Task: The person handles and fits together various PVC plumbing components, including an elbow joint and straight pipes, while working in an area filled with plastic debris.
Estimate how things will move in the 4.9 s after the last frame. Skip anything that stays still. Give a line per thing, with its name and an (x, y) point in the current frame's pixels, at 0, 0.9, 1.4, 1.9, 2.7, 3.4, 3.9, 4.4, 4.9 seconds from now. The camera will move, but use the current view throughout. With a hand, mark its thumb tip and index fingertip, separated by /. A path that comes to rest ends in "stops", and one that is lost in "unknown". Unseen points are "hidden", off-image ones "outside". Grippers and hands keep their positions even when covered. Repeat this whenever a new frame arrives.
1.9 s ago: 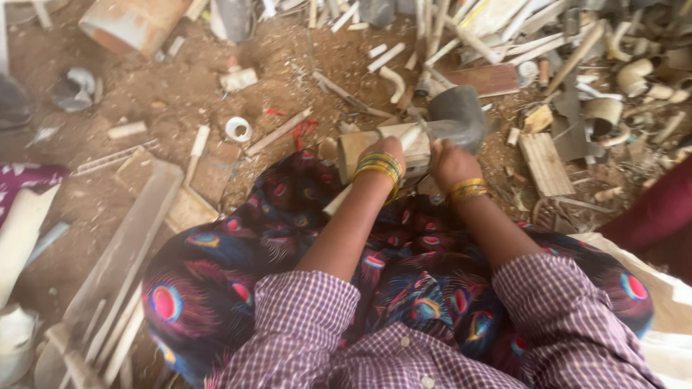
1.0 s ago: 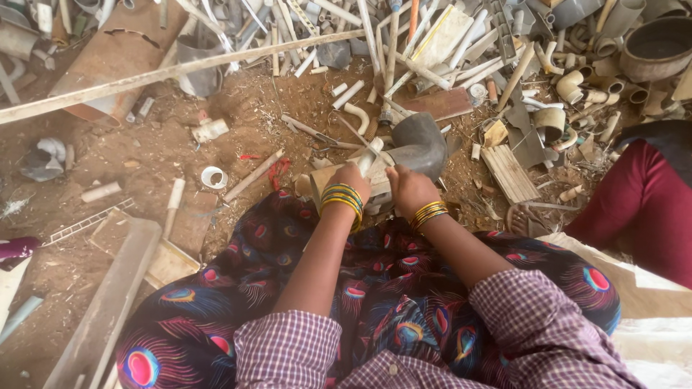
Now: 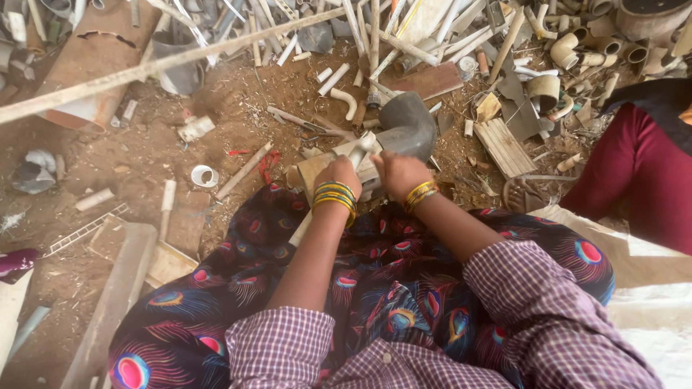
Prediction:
short white PVC pipe: (354, 159) (350, 160) (355, 154) (343, 163) (364, 152) (350, 144) (352, 150) stops
long-bladed metal knife: (351, 143) hidden hidden (358, 119) (414, 90) (335, 144) (326, 148) (330, 141) (344, 135)
left hand: (352, 177)/(346, 170) (354, 174)/(346, 169) (357, 171)/(344, 161) (357, 172)/(352, 157) (367, 170)/(360, 162) (352, 164)/(339, 161) (352, 168)/(342, 165) stops
right hand: (373, 157)/(385, 163) (373, 156)/(384, 160) (388, 140)/(393, 148) (378, 145)/(388, 153) (400, 123)/(395, 136) (368, 164)/(381, 169) (371, 169)/(376, 161) (363, 166)/(374, 168) (364, 162)/(375, 169)

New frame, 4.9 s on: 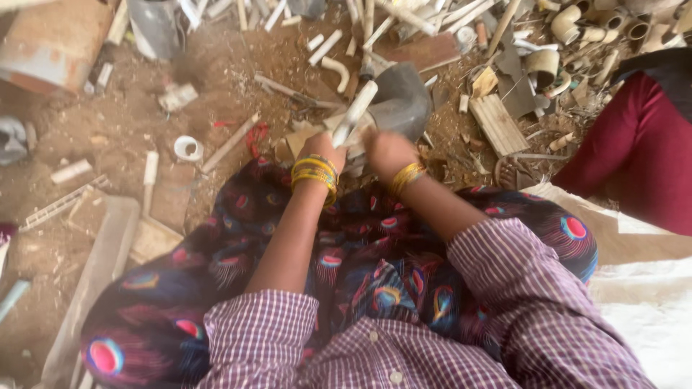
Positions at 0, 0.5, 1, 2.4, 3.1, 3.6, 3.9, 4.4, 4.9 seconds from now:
long-bladed metal knife: (336, 113) (350, 106) (345, 100) (319, 126) (335, 110) (347, 99) (317, 128) (363, 90) (323, 124)
left hand: (343, 152)/(331, 147) (345, 155)/(332, 151) (342, 155)/(332, 152) (343, 150)/(340, 152) (350, 145)/(349, 149) (343, 155)/(335, 140) stops
right hand: (356, 141)/(367, 149) (359, 141)/(369, 147) (360, 154)/(367, 153) (361, 144)/(370, 145) (366, 136)/(375, 139) (374, 126)/(384, 138) (356, 152)/(368, 152) (371, 130)/(379, 143) (369, 145)/(374, 140)

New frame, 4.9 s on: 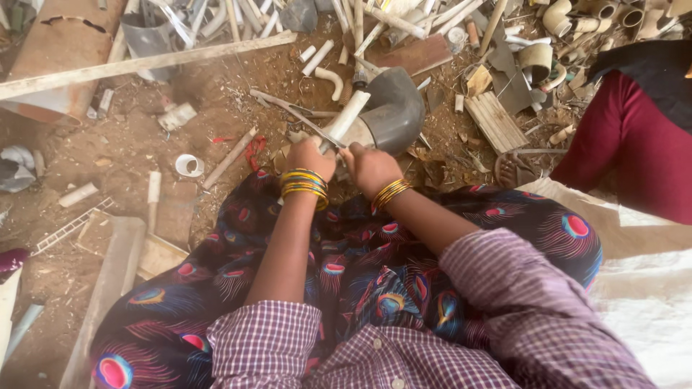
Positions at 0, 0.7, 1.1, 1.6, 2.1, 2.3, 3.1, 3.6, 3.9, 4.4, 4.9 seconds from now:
long-bladed metal knife: (314, 128) (313, 123) hidden hidden hidden (312, 127) (330, 103) (330, 107) (343, 101) (329, 113) (339, 106)
left hand: (337, 148)/(328, 147) (336, 151)/(326, 148) (332, 151)/(323, 147) (327, 150)/(322, 147) (325, 150)/(319, 146) (328, 150)/(321, 146) (330, 149)/(318, 144) (330, 149)/(319, 138) (326, 148)/(317, 138) stops
right hand: (362, 146)/(367, 141) (355, 141)/(364, 144) (364, 135)/(373, 143) (354, 149)/(366, 146) (362, 144)/(368, 148) (360, 155)/(365, 154) (365, 133)/(372, 146) (355, 133)/(364, 143) (362, 131)/(369, 139) (355, 139)/(365, 147) (355, 136)/(359, 146)

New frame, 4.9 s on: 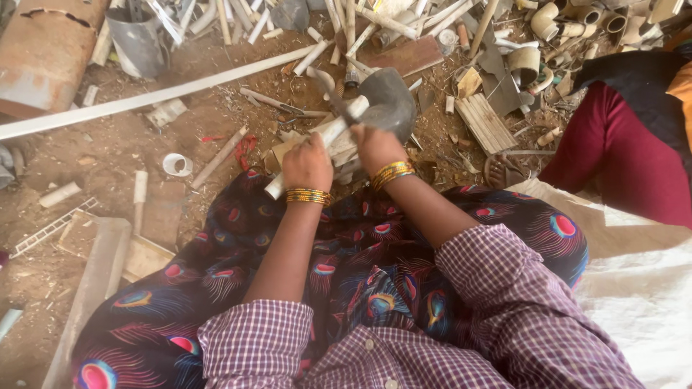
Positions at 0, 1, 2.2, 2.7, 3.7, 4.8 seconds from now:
short white PVC pipe: (327, 136) (352, 141) (321, 125) (320, 122) (327, 122) (335, 105)
long-bladed metal knife: (336, 102) (410, 67) (348, 126) (318, 132) (317, 125) (321, 132)
left hand: (320, 145)/(316, 142) (336, 178)/(328, 152) (285, 97)/(280, 114) (291, 94)/(285, 111) (296, 96)/(288, 97) (305, 104)/(304, 79)
right hand: (353, 131)/(356, 142) (379, 105)/(384, 121) (325, 179)/(351, 166) (327, 181)/(337, 171) (325, 173)/(340, 155) (329, 170)/(338, 151)

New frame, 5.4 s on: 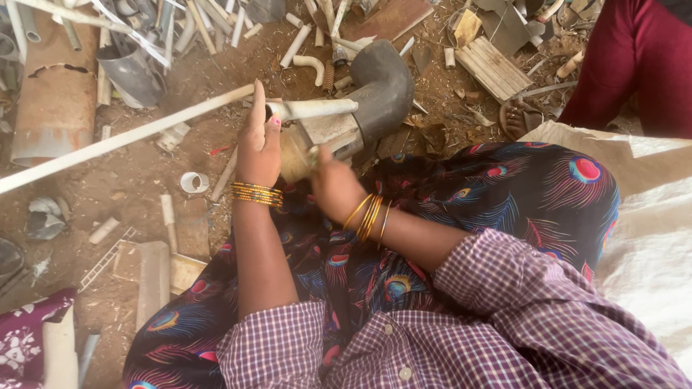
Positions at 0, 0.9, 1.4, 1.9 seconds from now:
short white PVC pipe: (310, 108) (302, 114) (280, 122) (273, 114)
long-bladed metal knife: (314, 122) (325, 109) (335, 122) (311, 116)
left hand: (274, 118)/(254, 79) (275, 117)/(267, 95) (257, 109)/(242, 98) (262, 103)/(244, 90)
right hand: (319, 169)/(322, 155) (331, 154)/(336, 143) (334, 168)/(337, 162) (330, 174)/(332, 162)

